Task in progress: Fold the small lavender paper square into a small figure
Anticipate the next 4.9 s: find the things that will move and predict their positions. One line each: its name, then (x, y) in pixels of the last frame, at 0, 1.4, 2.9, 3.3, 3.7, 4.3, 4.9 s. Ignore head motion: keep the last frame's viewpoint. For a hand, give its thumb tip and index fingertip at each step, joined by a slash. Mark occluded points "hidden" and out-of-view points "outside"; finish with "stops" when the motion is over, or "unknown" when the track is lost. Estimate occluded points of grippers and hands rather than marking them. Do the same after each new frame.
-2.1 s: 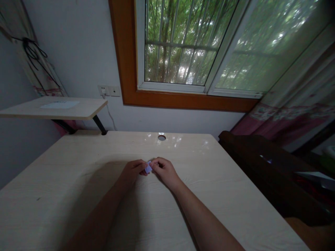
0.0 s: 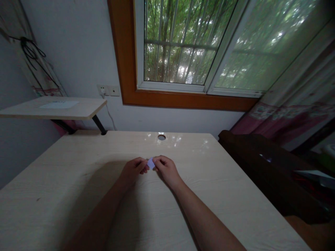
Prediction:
right hand: (155, 160)/(153, 164) (155, 159)/(153, 161) (153, 163)/(151, 163) (155, 162)/(152, 162) (155, 161)/(154, 159) (154, 163)/(153, 157) (154, 160)/(159, 159)

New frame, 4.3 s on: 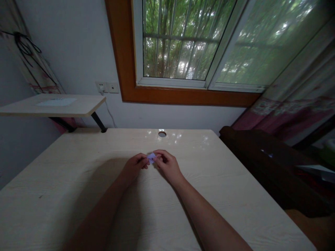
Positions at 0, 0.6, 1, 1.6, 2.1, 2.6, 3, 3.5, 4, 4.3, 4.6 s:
right hand: (155, 159)/(154, 154) (155, 157)/(159, 155) (154, 160)/(152, 159) (153, 160)/(151, 162) stops

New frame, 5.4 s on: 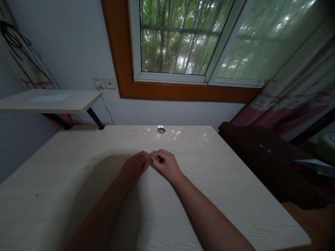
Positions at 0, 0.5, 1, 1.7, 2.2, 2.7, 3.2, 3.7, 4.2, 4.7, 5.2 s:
left hand: (147, 161)/(150, 161) (147, 160)/(149, 161) (147, 161)/(149, 162) (147, 160)/(149, 159) (148, 159)/(150, 157) (147, 160)/(151, 157) (146, 159)/(149, 158) (147, 159)/(149, 158) (147, 159)/(149, 158) (145, 157)/(147, 156) (145, 156)/(146, 155)

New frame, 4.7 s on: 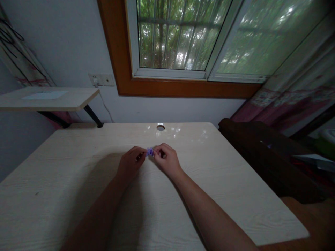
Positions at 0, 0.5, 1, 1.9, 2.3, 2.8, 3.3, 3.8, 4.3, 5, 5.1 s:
right hand: (155, 153)/(154, 154) (156, 153)/(155, 155) (155, 154)/(155, 154) (154, 152)/(153, 145) (154, 150)/(155, 144) (153, 154)/(153, 149) (154, 154)/(152, 149) stops

